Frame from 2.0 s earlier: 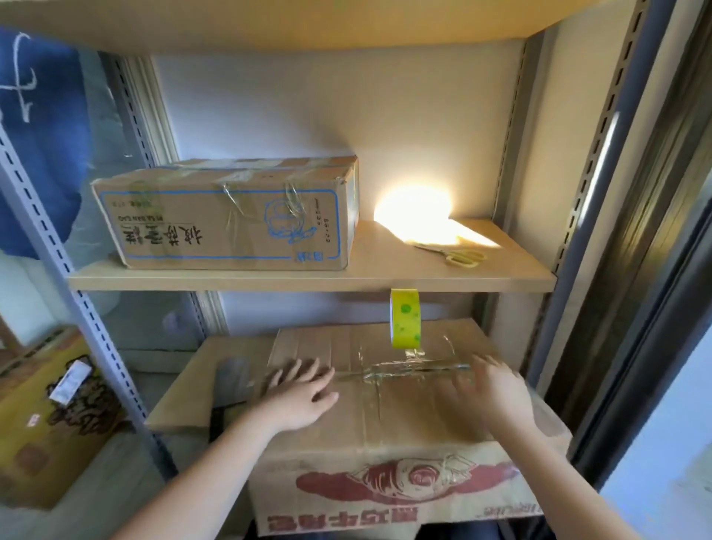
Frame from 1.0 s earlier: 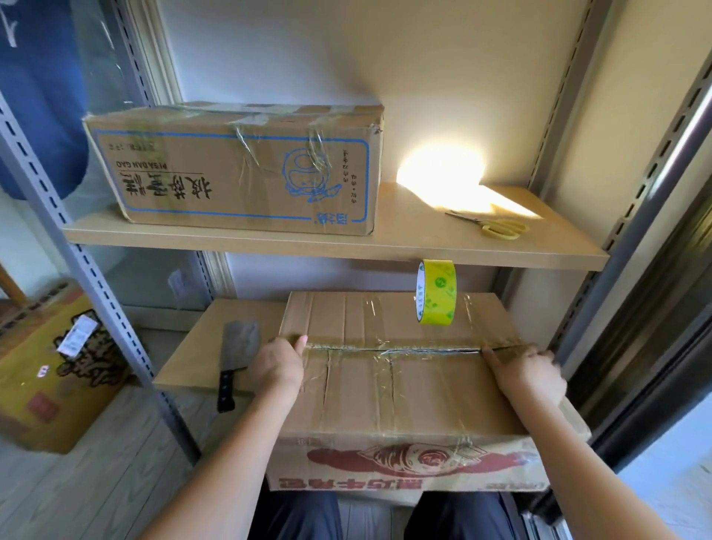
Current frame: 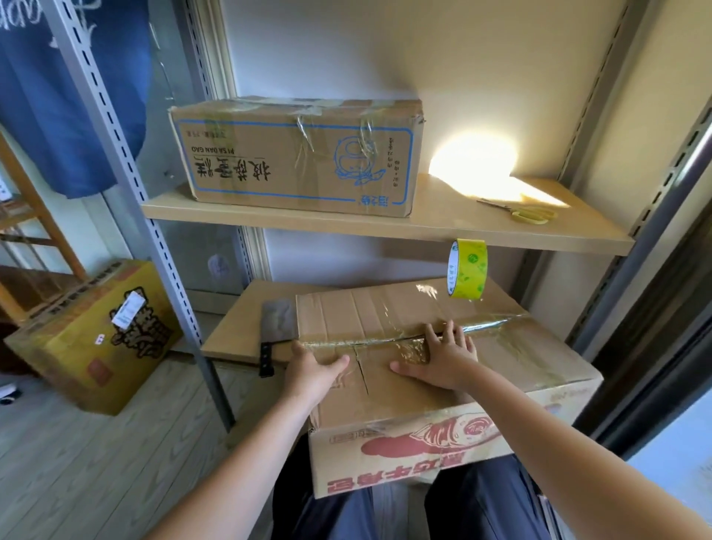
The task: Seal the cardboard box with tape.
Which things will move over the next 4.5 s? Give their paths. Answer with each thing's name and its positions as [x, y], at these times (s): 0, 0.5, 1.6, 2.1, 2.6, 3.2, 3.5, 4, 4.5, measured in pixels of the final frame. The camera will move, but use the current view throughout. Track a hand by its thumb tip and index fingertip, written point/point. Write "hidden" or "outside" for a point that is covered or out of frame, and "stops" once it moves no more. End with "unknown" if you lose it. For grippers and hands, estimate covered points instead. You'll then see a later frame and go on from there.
cardboard box with red print: [428, 379] [424, 374] [420, 346] [420, 346] [420, 346] [420, 346] [420, 346] [419, 366] [409, 391]
yellow-green tape roll: [467, 268] [467, 268] [474, 264] [339, 367] [336, 381] [335, 382] [334, 383] [330, 447] [333, 482]
left hand: [348, 353]/[298, 341] [359, 313]/[322, 291] [483, 229]/[483, 269] [351, 348]/[357, 361] [344, 346]/[355, 364] [346, 343]/[354, 368] [346, 341]/[355, 384] [347, 423]/[352, 439] [344, 436]/[349, 472]
right hand: [391, 362]/[428, 322] [470, 317]/[522, 304] [457, 248]/[459, 261] [349, 302]/[346, 309] [342, 307]/[341, 310] [344, 313]/[348, 290] [327, 323]/[326, 316] [323, 341]/[331, 313] [318, 408]/[329, 342]

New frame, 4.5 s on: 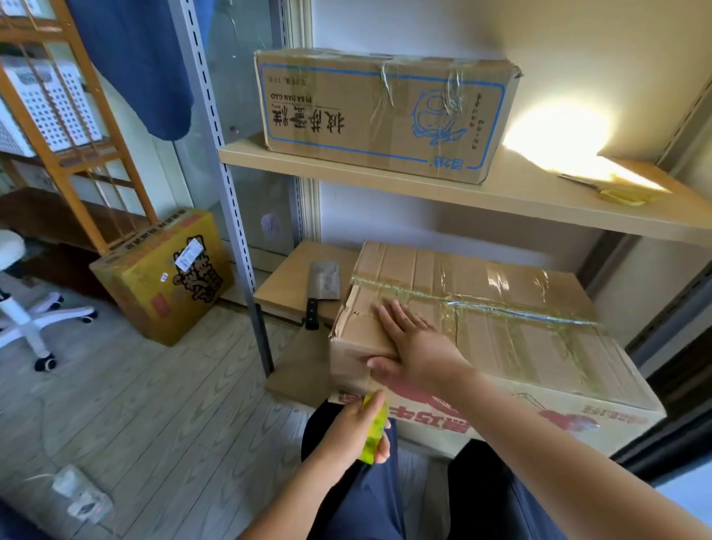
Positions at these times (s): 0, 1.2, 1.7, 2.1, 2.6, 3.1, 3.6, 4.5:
cardboard box with red print: [481, 345] [538, 348] [529, 276] [533, 271] [524, 264] [525, 275] [531, 288] [507, 275]
yellow-green tape roll: [373, 430] [394, 411] [397, 346] [403, 290] [394, 346] [390, 374] [385, 406] [395, 378]
left hand: [387, 391]/[388, 425] [409, 359]/[407, 376] [410, 293]/[410, 311] [418, 261]/[412, 274] [409, 343]/[409, 358] [407, 365]/[405, 382] [400, 366]/[386, 384] [401, 342]/[394, 348]
right hand: [366, 360]/[380, 302] [399, 264]/[427, 278] [406, 224]/[409, 210] [395, 223]/[413, 199] [397, 234]/[403, 198] [398, 244]/[405, 199] [395, 251]/[399, 209] [397, 238]/[402, 202]

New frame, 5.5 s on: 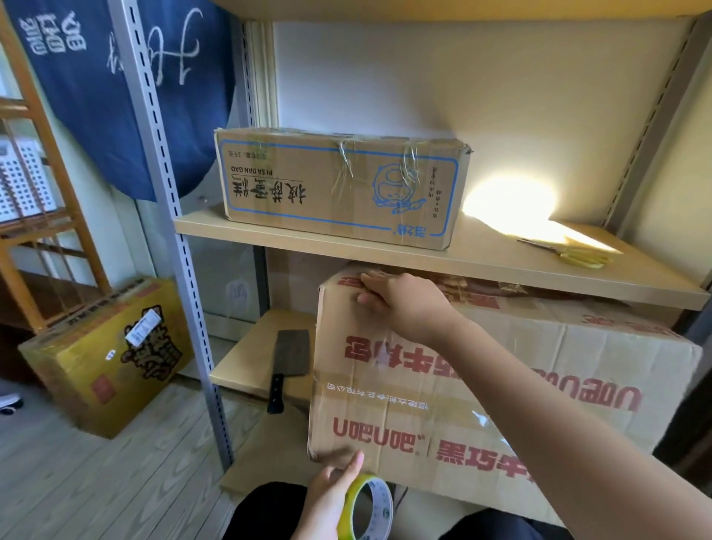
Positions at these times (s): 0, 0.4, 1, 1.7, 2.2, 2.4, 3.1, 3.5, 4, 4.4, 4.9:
cardboard box with red print: [495, 390] [486, 393] [475, 378] [473, 370] [463, 363] [471, 365] [468, 422] [476, 421] [470, 392] [467, 381] [472, 382]
yellow-green tape roll: [366, 510] [374, 520] [354, 483] [345, 461] [356, 455] [355, 458] outside [339, 496] [344, 424] [345, 452] [348, 466]
left hand: [362, 449]/[358, 465] [373, 458]/[357, 462] [356, 436]/[342, 436] [354, 422]/[338, 423] [363, 414]/[358, 424] [365, 422]/[359, 425] [342, 480]/[330, 505] [333, 411]/[323, 436] [353, 394]/[357, 423] [355, 412]/[354, 454] [356, 428]/[352, 462]
right hand: [362, 287]/[366, 280] [375, 333]/[355, 296] [347, 352]/[354, 309] [356, 351]/[358, 311] [369, 308]/[380, 292] [384, 302]/[393, 286] [365, 331]/[378, 295] [338, 397]/[348, 355] [355, 346]/[361, 319] [359, 340]/[363, 314] [327, 407]/[363, 336]

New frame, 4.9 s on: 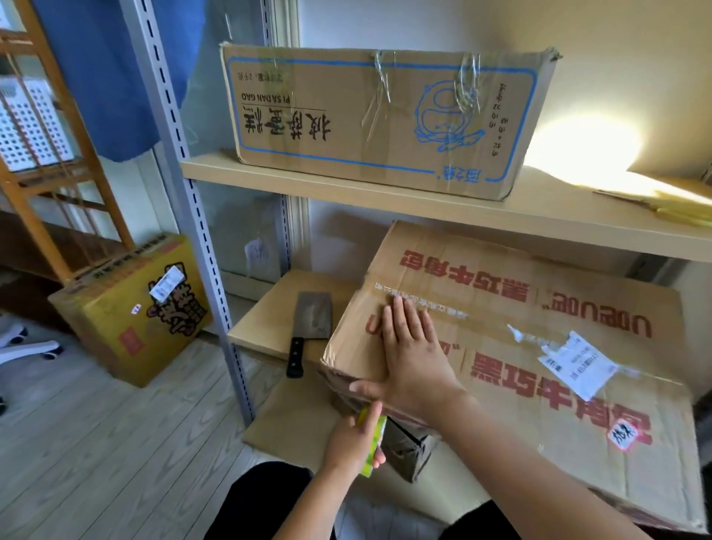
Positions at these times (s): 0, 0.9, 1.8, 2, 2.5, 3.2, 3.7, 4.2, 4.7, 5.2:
cardboard box with red print: [523, 362] [492, 348] [513, 364] [545, 418] [596, 377] [557, 351] [555, 343] [556, 341] [542, 336] [542, 344]
yellow-green tape roll: [370, 441] [372, 424] [378, 454] [370, 507] [392, 445] [405, 391] [409, 414] [402, 437] [399, 431] [396, 458]
left hand: [380, 401]/[375, 437] [382, 430]/[380, 427] [383, 432]/[385, 437] [389, 464]/[380, 473] [404, 378]/[413, 382] [415, 400]/[419, 406] [423, 427]/[419, 423] [415, 437]/[407, 439] [404, 407]/[406, 422] [405, 417]/[403, 427]
right hand: [349, 379]/[392, 303] [376, 344]/[392, 282] [378, 365]/[380, 304] [374, 357]/[380, 310] [376, 333]/[393, 265] [400, 285]/[401, 225] [401, 272]/[402, 220] [401, 264]/[401, 223] [401, 268]/[399, 224] [396, 282]/[393, 234]

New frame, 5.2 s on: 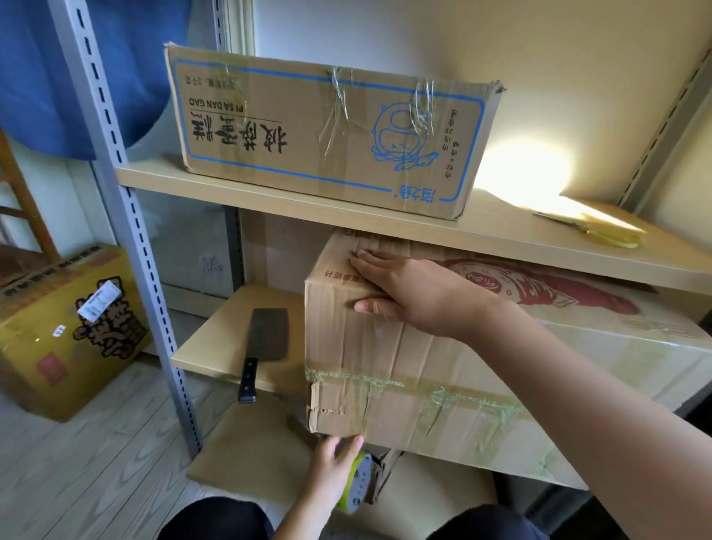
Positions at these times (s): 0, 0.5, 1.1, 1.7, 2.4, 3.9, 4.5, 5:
cardboard box with red print: [495, 359] [491, 390] [480, 383] [466, 348] [468, 346] [466, 360] stops
yellow-green tape roll: [355, 482] outside [348, 431] [361, 419] [355, 447] [359, 455] stops
left hand: [364, 436]/[362, 446] [347, 492]/[347, 502] [356, 399]/[360, 413] [374, 407]/[372, 421] [361, 430]/[364, 452] [223, 414]/[234, 420] [294, 302]/[289, 289] [517, 215]/[529, 209]
right hand: [355, 299]/[351, 249] [354, 307]/[355, 261] [353, 344]/[361, 308] [366, 319]/[368, 292] [356, 356]/[364, 308] [357, 357]/[369, 330] [341, 289]/[347, 296] [589, 235]/[598, 237]

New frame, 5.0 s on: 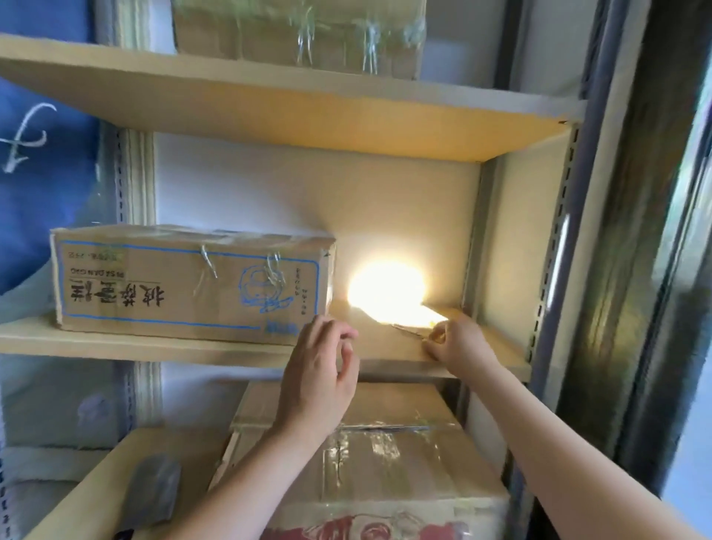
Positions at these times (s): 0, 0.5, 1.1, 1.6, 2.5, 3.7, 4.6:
yellow-green tape roll: outside outside outside outside outside [254, 493] [389, 403]
yellow-handled scissors: [428, 333] [442, 337] [292, 463] outside outside hidden [369, 448]
left hand: [346, 344]/[354, 337] [284, 422]/[296, 421] outside outside outside [270, 460]/[270, 437] [392, 361]/[383, 373]
right hand: [423, 342]/[432, 342] [440, 330]/[461, 336] [293, 466]/[306, 456] outside outside [275, 408]/[281, 403] [368, 334]/[388, 317]

